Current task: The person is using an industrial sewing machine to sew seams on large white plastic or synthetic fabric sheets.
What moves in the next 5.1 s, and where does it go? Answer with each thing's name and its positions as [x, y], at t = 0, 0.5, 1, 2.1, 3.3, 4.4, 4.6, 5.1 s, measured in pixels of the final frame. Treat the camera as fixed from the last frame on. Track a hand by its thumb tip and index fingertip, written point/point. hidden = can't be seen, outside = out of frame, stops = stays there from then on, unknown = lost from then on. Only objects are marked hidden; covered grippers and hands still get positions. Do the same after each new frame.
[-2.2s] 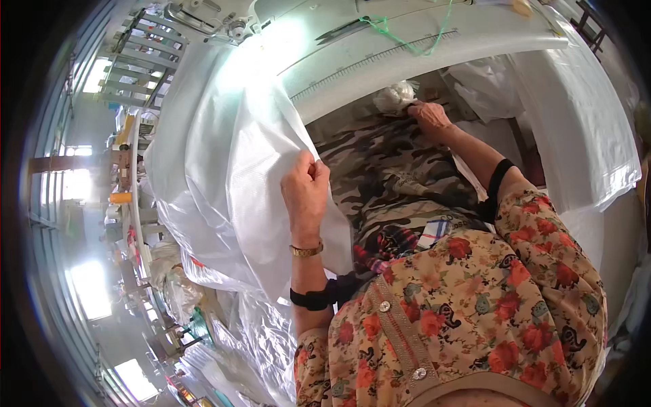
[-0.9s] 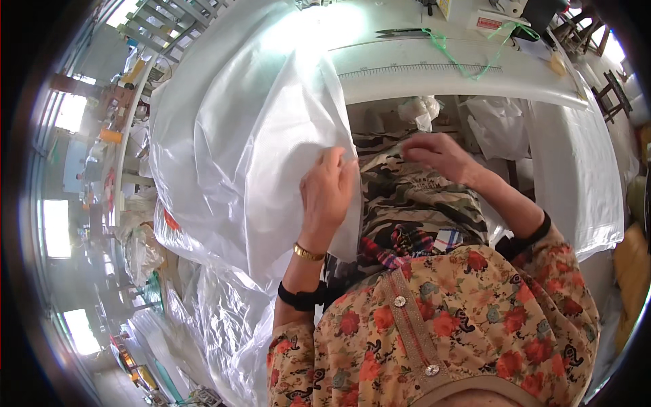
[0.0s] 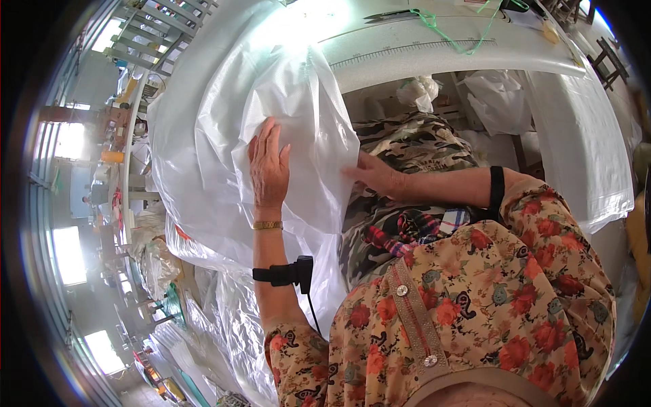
large white plastic sheet: [259, 137] [257, 140] [274, 140] [261, 153] [257, 157] [261, 172] [261, 173] [265, 186]
left hand: [285, 145]/[277, 126] [279, 143]/[272, 126] [282, 146]/[274, 131] [309, 184]/[306, 175] [299, 197]/[285, 204] [302, 219]/[294, 225] [298, 219]/[288, 226] [307, 231]/[298, 239]
right hand: [340, 177]/[336, 171] [348, 190]/[345, 189] [389, 195]/[392, 200] [355, 199]/[352, 189] [323, 210]/[314, 190] [345, 254]/[339, 249] [341, 234]/[328, 227] [344, 262]/[335, 256]

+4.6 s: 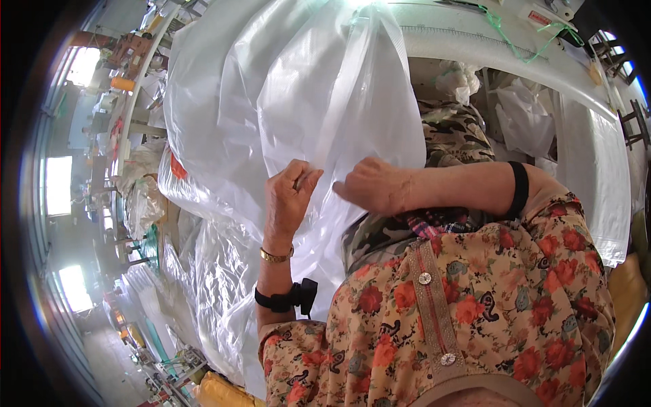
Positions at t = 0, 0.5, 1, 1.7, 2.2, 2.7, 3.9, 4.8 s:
large white plastic sheet: [290, 112] [293, 125] [293, 126] [295, 130] [298, 135] [290, 137] [285, 140] [268, 99]
left hand: [317, 170]/[305, 175] [325, 184]/[313, 191] [349, 203]/[350, 206] [335, 199]/[336, 206] [321, 197]/[316, 204] [315, 194]/[307, 204] [338, 207]/[337, 207] [295, 198]/[293, 197]
right hand: [358, 197]/[346, 187] [359, 226]/[350, 218] [355, 249]/[356, 242] [366, 216]/[355, 200] [396, 179]/[389, 176] [374, 197]/[371, 187] [357, 258]/[368, 253] [328, 143]/[317, 131]

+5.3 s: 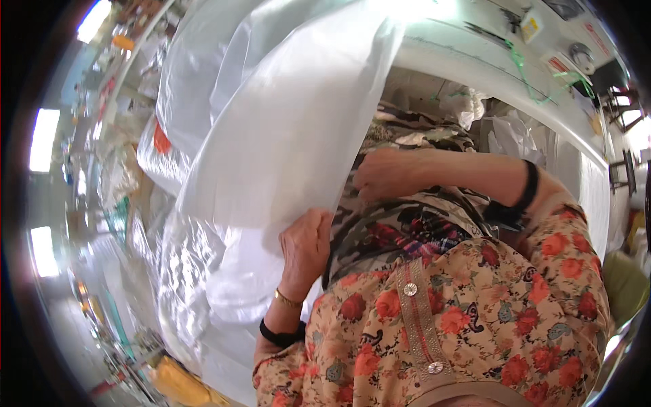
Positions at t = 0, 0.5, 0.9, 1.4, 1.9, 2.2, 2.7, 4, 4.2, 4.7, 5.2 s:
large white plastic sheet: [275, 127] [278, 156] [282, 164] [277, 146] [284, 134] [280, 128] [278, 121] [299, 74] [319, 55] [315, 40] [303, 22]
left hand: [327, 219]/[327, 219] [335, 229]/[340, 237] [346, 224]/[331, 197] [343, 218]/[334, 191] [347, 208]/[349, 194] [334, 208]/[337, 199] [319, 221]/[322, 211] [389, 245]/[388, 243] [383, 234]/[380, 233] [375, 175]/[367, 182] [395, 86]/[389, 89]
right hand: [373, 195]/[372, 191] [363, 213]/[350, 211] [355, 216]/[350, 210] [343, 182]/[349, 169] [359, 153]/[372, 136] [374, 104]/[382, 94] [391, 64]/[391, 43] [410, 23]/[424, 14] [413, 23]/[425, 13] [409, 23]/[419, 9] [406, 21]/[414, 8]

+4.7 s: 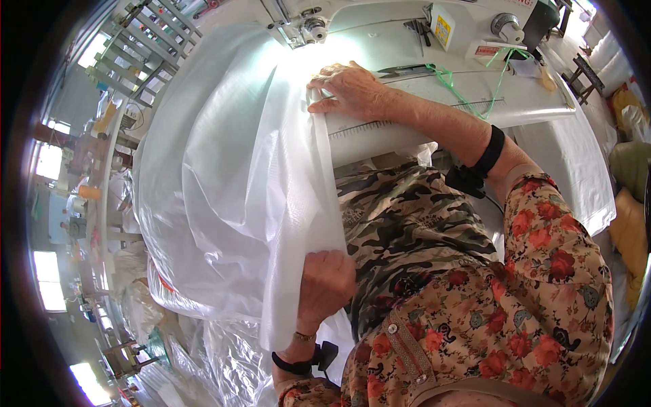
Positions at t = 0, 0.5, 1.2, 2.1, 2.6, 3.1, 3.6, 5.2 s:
large white plastic sheet: [244, 183] [226, 176] [219, 176] [224, 168] [227, 180] [223, 183] [222, 182] [223, 168]
left hand: [344, 266]/[339, 277] [322, 194]/[318, 202] [303, 103]/[299, 108] [300, 107]/[295, 101] [343, 220]/[330, 212] [301, 205]/[296, 208] [324, 208]/[309, 209] [296, 122]/[293, 117]
right hand: [311, 111]/[314, 86] [306, 113]/[309, 91] [321, 108]/[318, 102] [309, 94]/[301, 94] [306, 89]/[300, 91] [307, 85]/[300, 86] [305, 90]/[296, 93] [320, 104]/[315, 102]

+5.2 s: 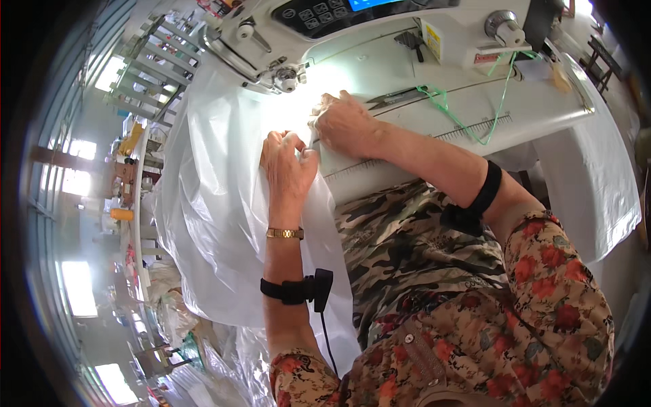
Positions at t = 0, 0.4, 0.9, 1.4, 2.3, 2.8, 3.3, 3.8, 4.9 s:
large white plastic sheet: [239, 203] [233, 217] [240, 224] [232, 232] [250, 202] [260, 245] [252, 243] [264, 261] [281, 267]
left hand: [303, 154]/[299, 149] [302, 143]/[296, 143] [306, 137]/[300, 135] [308, 151]/[310, 145] [216, 173]/[215, 174] [254, 301]/[254, 300] [265, 299]/[260, 289] [274, 254]/[255, 237] [371, 258]/[369, 258]
right hand: [325, 133]/[321, 130] [327, 132]/[325, 128] [326, 127]/[334, 126] [327, 125]/[336, 121] [327, 127]/[313, 116] [327, 93]/[330, 93] [313, 235]/[292, 216] [355, 268]/[336, 267] [387, 224]/[384, 214]

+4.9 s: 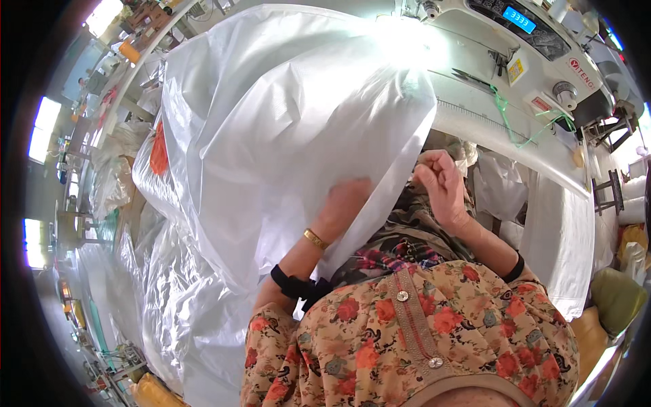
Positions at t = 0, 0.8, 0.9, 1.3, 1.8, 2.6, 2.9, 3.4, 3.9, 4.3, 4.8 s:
large white plastic sheet: [285, 153] [297, 138] [298, 139] [306, 133] [305, 130] [297, 137] [241, 127] [267, 123] [286, 105] [282, 108] [286, 113]
left hand: [370, 195]/[367, 194] [315, 163]/[310, 156] [318, 158]/[314, 151] [331, 152]/[329, 148] [329, 169]/[329, 170] [301, 159]/[302, 160] [167, 182]/[169, 181] [219, 190]/[215, 187] [323, 140]/[319, 131] [315, 144]/[306, 148] [356, 182]/[352, 174]
right hand: [418, 162]/[417, 154] [433, 193]/[437, 210] [438, 194]/[443, 212] [438, 197]/[446, 202] [443, 195]/[443, 185] [436, 188]/[428, 180] [404, 193]/[396, 185] [377, 225]/[360, 220] [371, 176]/[370, 173] [380, 182]/[379, 180] [371, 149]/[361, 154]

